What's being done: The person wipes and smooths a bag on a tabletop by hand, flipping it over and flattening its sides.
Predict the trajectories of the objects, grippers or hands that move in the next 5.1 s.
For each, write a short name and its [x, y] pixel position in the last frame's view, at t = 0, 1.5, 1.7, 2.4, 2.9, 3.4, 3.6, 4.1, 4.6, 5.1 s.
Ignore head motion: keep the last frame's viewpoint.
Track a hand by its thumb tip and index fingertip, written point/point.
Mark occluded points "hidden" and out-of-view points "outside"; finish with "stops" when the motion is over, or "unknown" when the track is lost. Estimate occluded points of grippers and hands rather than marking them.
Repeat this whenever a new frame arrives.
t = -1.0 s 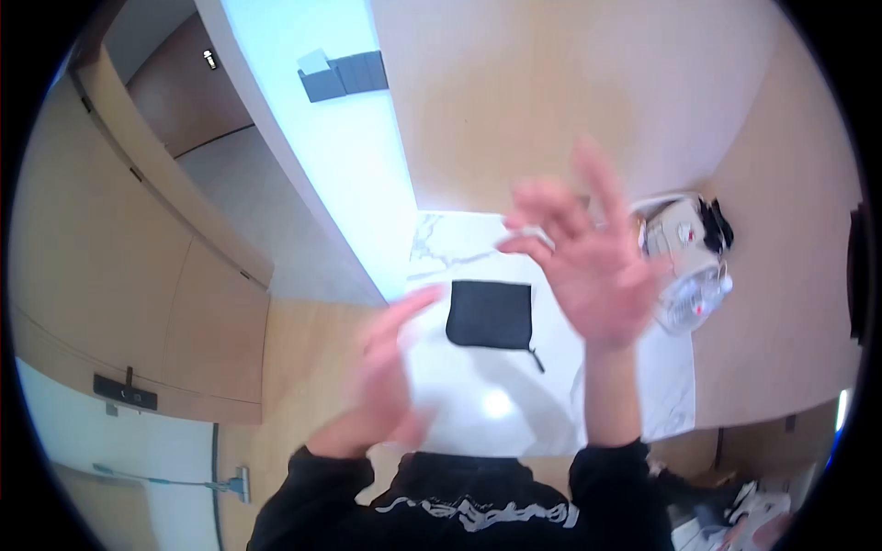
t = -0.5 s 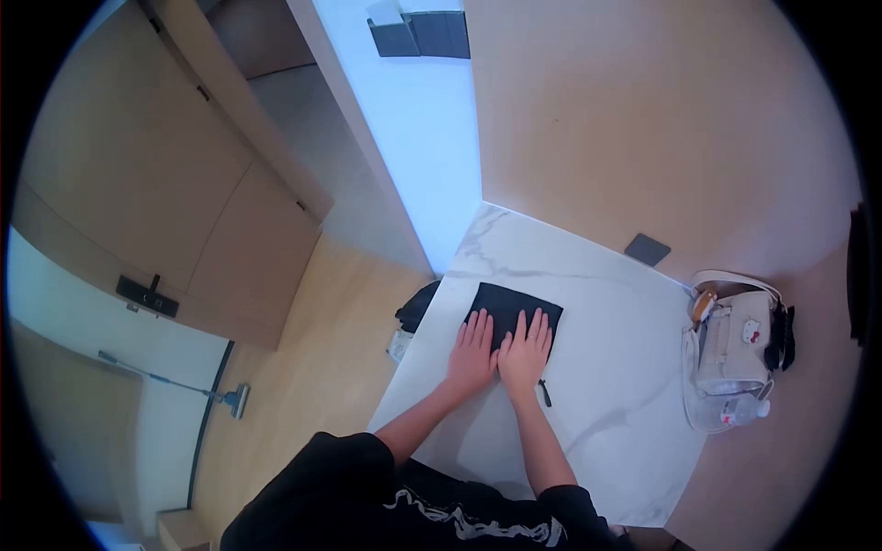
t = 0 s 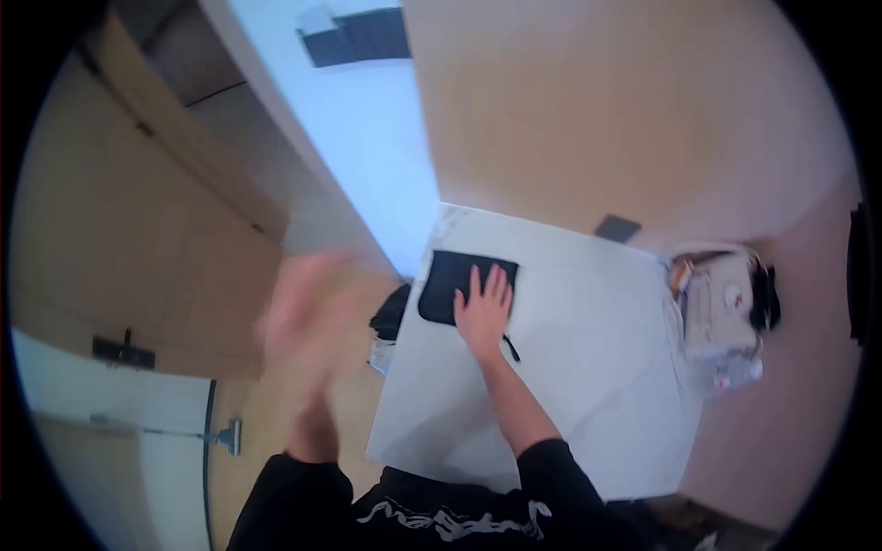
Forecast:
black zippered pouch: [467, 291] [432, 427] [434, 422] [477, 243] [460, 314] [432, 460] [432, 460] [445, 357] [468, 247] [472, 259]
left hand: [336, 312]/[333, 270] [431, 444]/[427, 418] [441, 435]/[436, 407] [493, 250]/[474, 222] [479, 321]/[465, 290] [450, 465]/[434, 443] [453, 461]/[435, 437] [468, 359]/[449, 329] [490, 251]/[472, 224] [494, 266]/[478, 235]
right hand: [461, 292]/[479, 267] [430, 441]/[442, 418] [449, 435]/[460, 414] [570, 381]/[601, 373] [570, 380]/[601, 372] [566, 390]/[596, 375] stops

